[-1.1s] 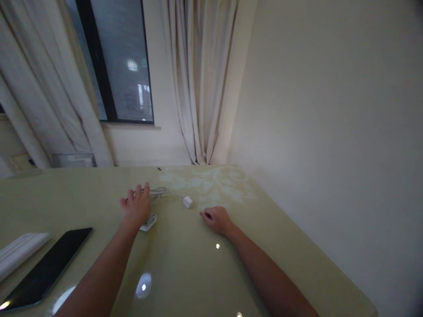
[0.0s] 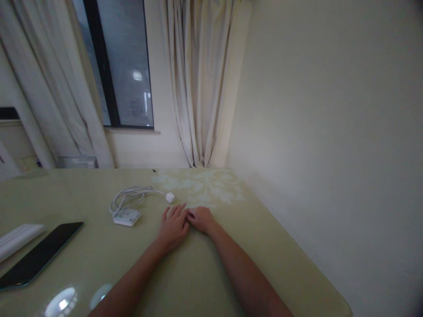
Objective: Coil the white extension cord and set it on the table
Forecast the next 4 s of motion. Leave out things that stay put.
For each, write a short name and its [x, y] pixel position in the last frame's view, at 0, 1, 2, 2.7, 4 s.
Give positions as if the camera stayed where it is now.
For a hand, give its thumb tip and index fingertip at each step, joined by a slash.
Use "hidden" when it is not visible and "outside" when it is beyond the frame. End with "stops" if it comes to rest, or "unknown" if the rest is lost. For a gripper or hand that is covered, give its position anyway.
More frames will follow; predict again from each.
white extension cord with socket block and plug: [128, 207] [128, 207] [128, 207] [128, 207] [183, 184]
left hand: [183, 221]/[189, 211] [185, 220]/[187, 216] [185, 220]/[184, 219] [136, 190]/[129, 186] [169, 182]/[165, 176]
right hand: [185, 215]/[188, 217] [187, 216]/[191, 218] [188, 217]/[192, 220] [188, 216]/[192, 221] [189, 177]/[185, 176]

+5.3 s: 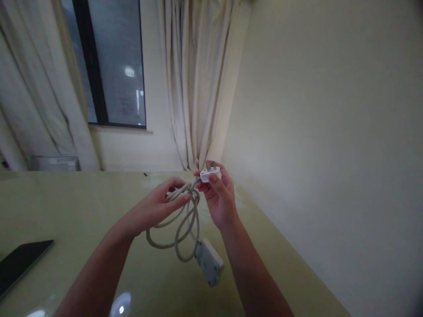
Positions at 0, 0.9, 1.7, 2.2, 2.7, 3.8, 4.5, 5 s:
white extension cord with socket block and plug: [192, 220] [187, 205] [189, 205] [207, 211] [218, 213] [209, 217] [194, 229] [178, 195]
left hand: [190, 192]/[189, 189] [178, 182]/[174, 190] [181, 178]/[183, 174] [173, 173]/[173, 184] [177, 184]/[170, 192] [209, 199]/[206, 205] [203, 203]/[205, 209] [165, 185]/[164, 183]
right hand: [208, 173]/[207, 164] [198, 176]/[202, 171] [179, 190]/[180, 182] [203, 181]/[205, 165] [210, 183]/[209, 165] [196, 180]/[192, 169] [172, 203]/[172, 196] [223, 172]/[219, 172]

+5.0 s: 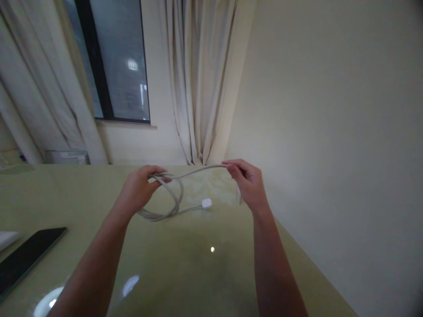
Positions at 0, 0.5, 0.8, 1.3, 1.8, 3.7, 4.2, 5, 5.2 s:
white extension cord with socket block and plug: [181, 187] [192, 190] [193, 193] [189, 203] [178, 187] [195, 197] [202, 198] [207, 200] [209, 200]
left hand: [169, 178]/[168, 176] [178, 176]/[172, 181] [196, 179]/[189, 182] [183, 171]/[180, 177] [159, 162]/[154, 163] [182, 183]/[190, 181] [163, 170]/[162, 185] [186, 182]/[188, 180] [210, 197]/[206, 181]
right hand: [226, 164]/[223, 165] [208, 175]/[212, 174] [197, 178]/[201, 177] [202, 178]/[201, 175] [202, 177]/[206, 167] [202, 175]/[202, 170] [237, 155]/[236, 161] [235, 159]/[234, 161] [234, 161]/[233, 158]

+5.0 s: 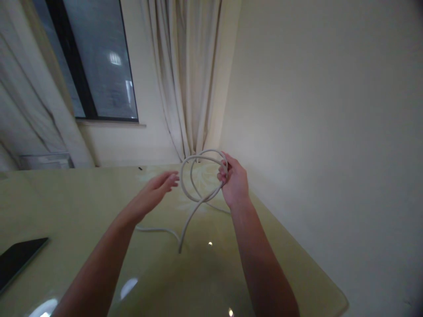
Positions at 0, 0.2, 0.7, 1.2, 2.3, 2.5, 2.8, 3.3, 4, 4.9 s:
white extension cord with socket block and plug: [197, 198] [199, 198] [179, 177] [141, 166] [134, 189] [128, 189] [148, 196] [154, 195] [143, 196] [167, 202]
left hand: [176, 181]/[178, 179] [200, 194]/[195, 179] [168, 168]/[155, 168] [120, 152]/[100, 156] [157, 164]/[155, 167] [164, 168]/[165, 164] [169, 166]/[167, 163] [125, 163]/[123, 169] unknown
right hand: [224, 155]/[223, 158] [223, 157]/[223, 154] [192, 170]/[190, 175] [175, 221]/[178, 220] [187, 174]/[186, 176] [185, 175]/[185, 178] [183, 177]/[183, 181] [174, 196]/[167, 181] [191, 177]/[183, 174] [211, 163]/[200, 163]

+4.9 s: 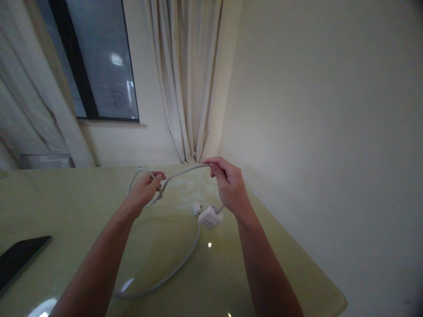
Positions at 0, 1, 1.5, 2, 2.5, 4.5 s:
white extension cord with socket block and plug: [169, 203] [159, 209] [177, 205] [155, 202] [164, 208] [182, 205]
right hand: [213, 163]/[201, 163] [181, 192]/[178, 195] [189, 192]/[182, 180] [191, 178]/[196, 179] [178, 206]/[183, 187] [259, 171]/[259, 149]

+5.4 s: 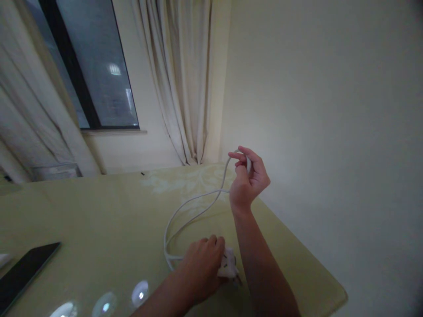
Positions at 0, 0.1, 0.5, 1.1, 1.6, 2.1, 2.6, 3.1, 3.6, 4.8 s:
white extension cord with socket block and plug: [198, 216] [197, 217] [199, 223] [195, 225] [196, 227] [160, 200] [173, 195] [166, 190] [128, 199] [158, 198]
left hand: [221, 285]/[221, 252] [218, 292]/[222, 261] outside/[222, 285] [193, 307]/[201, 299] [169, 251]/[169, 252] [157, 171]/[160, 182] [175, 174]/[180, 188] [173, 171]/[167, 189] [111, 167]/[99, 186] [155, 171]/[162, 187]
right hand: [239, 165]/[240, 149] [238, 166]/[238, 149] [236, 165]/[234, 150] [231, 165]/[228, 151] [223, 161]/[225, 153] [186, 169]/[182, 181] [177, 173]/[176, 182] [169, 183]/[166, 180] [160, 187]/[135, 214] [164, 198]/[164, 204]

